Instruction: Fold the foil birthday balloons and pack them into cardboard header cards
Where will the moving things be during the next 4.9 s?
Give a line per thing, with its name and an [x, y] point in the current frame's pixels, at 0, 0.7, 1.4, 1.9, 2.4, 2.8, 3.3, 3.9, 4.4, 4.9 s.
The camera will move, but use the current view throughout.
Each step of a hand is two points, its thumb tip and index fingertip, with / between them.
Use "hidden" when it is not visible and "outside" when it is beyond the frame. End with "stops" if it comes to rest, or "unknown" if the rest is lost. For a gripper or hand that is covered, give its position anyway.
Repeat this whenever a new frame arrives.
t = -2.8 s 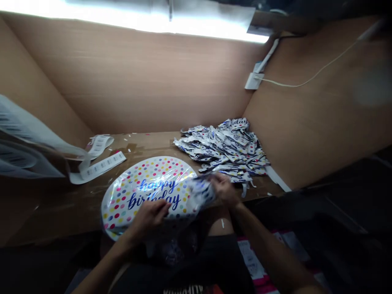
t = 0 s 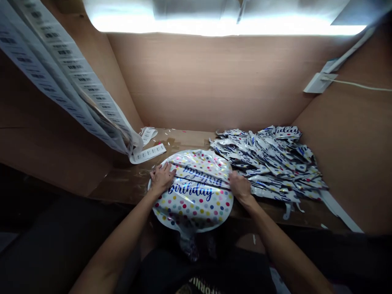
polka-dot foil birthday balloon: [197, 170] [213, 204] [205, 195] [213, 201] [224, 214] [216, 206] [220, 216] [305, 158] hidden hidden
polka-dot foil birthday balloon: [192, 206] [192, 206] [192, 206] [192, 206] [192, 206] [192, 206] [192, 206] [186, 185] [194, 187] [192, 182]
left hand: [175, 172]/[172, 166] [202, 191]/[200, 187] [180, 203]/[183, 205] [211, 197]/[207, 195] [210, 198]/[210, 199] [213, 209]/[209, 211] [219, 205]/[211, 214] [185, 205]/[183, 207] [190, 204]/[191, 192] [167, 178]/[168, 182]
right hand: [227, 175]/[229, 178] [247, 200]/[255, 198] [235, 210]/[231, 210] [242, 200]/[242, 201] [224, 195]/[225, 196] [226, 191]/[221, 186] [224, 206]/[221, 211] [293, 143]/[286, 142] [210, 190]/[212, 199] [220, 191]/[218, 192]

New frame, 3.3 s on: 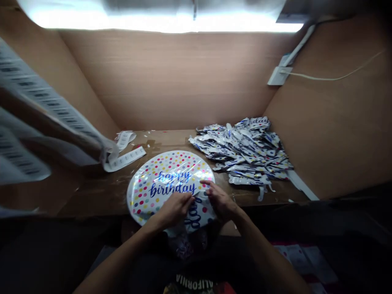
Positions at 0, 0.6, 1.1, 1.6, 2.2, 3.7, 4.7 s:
polka-dot foil birthday balloon: [197, 210] [269, 144] hidden hidden hidden hidden hidden
polka-dot foil birthday balloon: [170, 181] [170, 185] [169, 187] [165, 184] [169, 172] [186, 188] [195, 205]
left hand: [196, 199]/[190, 209] [166, 205]/[166, 207] [171, 203]/[172, 191] [147, 181]/[148, 186] [142, 176]/[141, 178] [159, 201]/[161, 205] [186, 194]/[184, 191]
right hand: [201, 199]/[199, 205] [258, 132]/[253, 131] [190, 186]/[194, 194] [200, 185]/[199, 187] [204, 171]/[207, 173] [213, 192]/[208, 193] [202, 188]/[198, 187]

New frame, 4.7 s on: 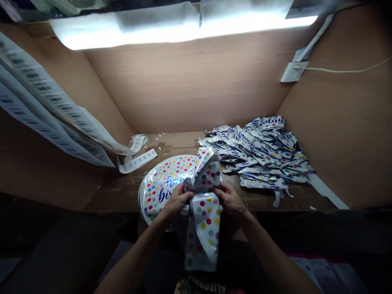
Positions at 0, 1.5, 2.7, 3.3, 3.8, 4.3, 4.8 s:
polka-dot foil birthday balloon: [205, 206] [292, 130] hidden hidden hidden hidden hidden
polka-dot foil birthday balloon: [168, 185] [177, 183] [181, 193] [183, 173] [201, 195] [198, 181] [196, 193]
left hand: [196, 195]/[194, 192] [183, 201]/[188, 188] [152, 211]/[163, 206] [165, 174]/[164, 167] [186, 179]/[180, 170] [183, 182]/[183, 183] [175, 190]/[173, 194]
right hand: [212, 190]/[208, 188] [286, 122]/[285, 124] [218, 204]/[210, 202] [209, 170]/[210, 172] [235, 196]/[240, 197] [229, 175]/[227, 163] [226, 193]/[228, 197]

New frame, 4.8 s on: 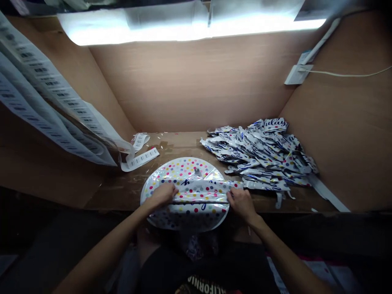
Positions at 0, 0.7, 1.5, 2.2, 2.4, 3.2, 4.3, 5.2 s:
polka-dot foil birthday balloon: [199, 194] [211, 204] [211, 211] [284, 158] [305, 143] hidden hidden hidden
polka-dot foil birthday balloon: [183, 173] [183, 173] [183, 173] [183, 173] [183, 173] [191, 183] [197, 189] [198, 175]
left hand: [178, 190]/[175, 194] [205, 196]/[205, 193] [205, 214]/[206, 207] [181, 202]/[184, 202] [178, 212]/[188, 201] [183, 192]/[181, 195] unknown
right hand: [229, 194]/[230, 198] [216, 196]/[212, 194] [220, 207]/[216, 201] unknown

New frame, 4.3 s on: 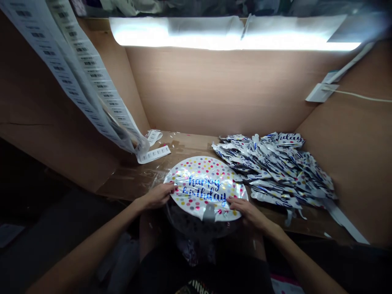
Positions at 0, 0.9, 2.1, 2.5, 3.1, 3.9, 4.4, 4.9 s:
polka-dot foil birthday balloon: [205, 189] [207, 176] [213, 197] [213, 195] [236, 202] [230, 217] [236, 196] [297, 164]
right hand: [240, 214]/[229, 208] [244, 185]/[242, 183] [235, 219]/[229, 219] [231, 197]/[233, 201] [230, 195]/[225, 189] [232, 212]/[232, 214] [232, 197]/[228, 199] [265, 170]/[261, 170]

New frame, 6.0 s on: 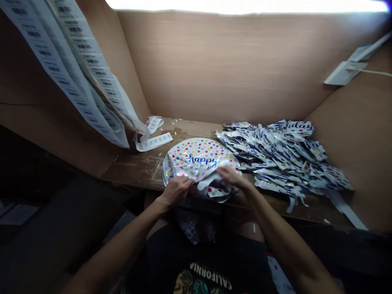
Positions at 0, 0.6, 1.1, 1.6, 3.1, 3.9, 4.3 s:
polka-dot foil birthday balloon: [200, 167] [201, 168] [201, 157] [210, 174] [216, 186] [221, 201] [225, 200]
left hand: [193, 190]/[196, 186] [170, 168]/[172, 169] [175, 151]/[174, 150] [184, 153]/[178, 148] [210, 177]/[207, 176] [216, 196]/[213, 196] [213, 202]/[216, 198]
right hand: [215, 170]/[222, 176] [224, 194]/[219, 180] [228, 162]/[228, 167] [250, 184]/[252, 187] [239, 185]/[241, 184] [230, 189]/[222, 183] [230, 201]/[228, 199]

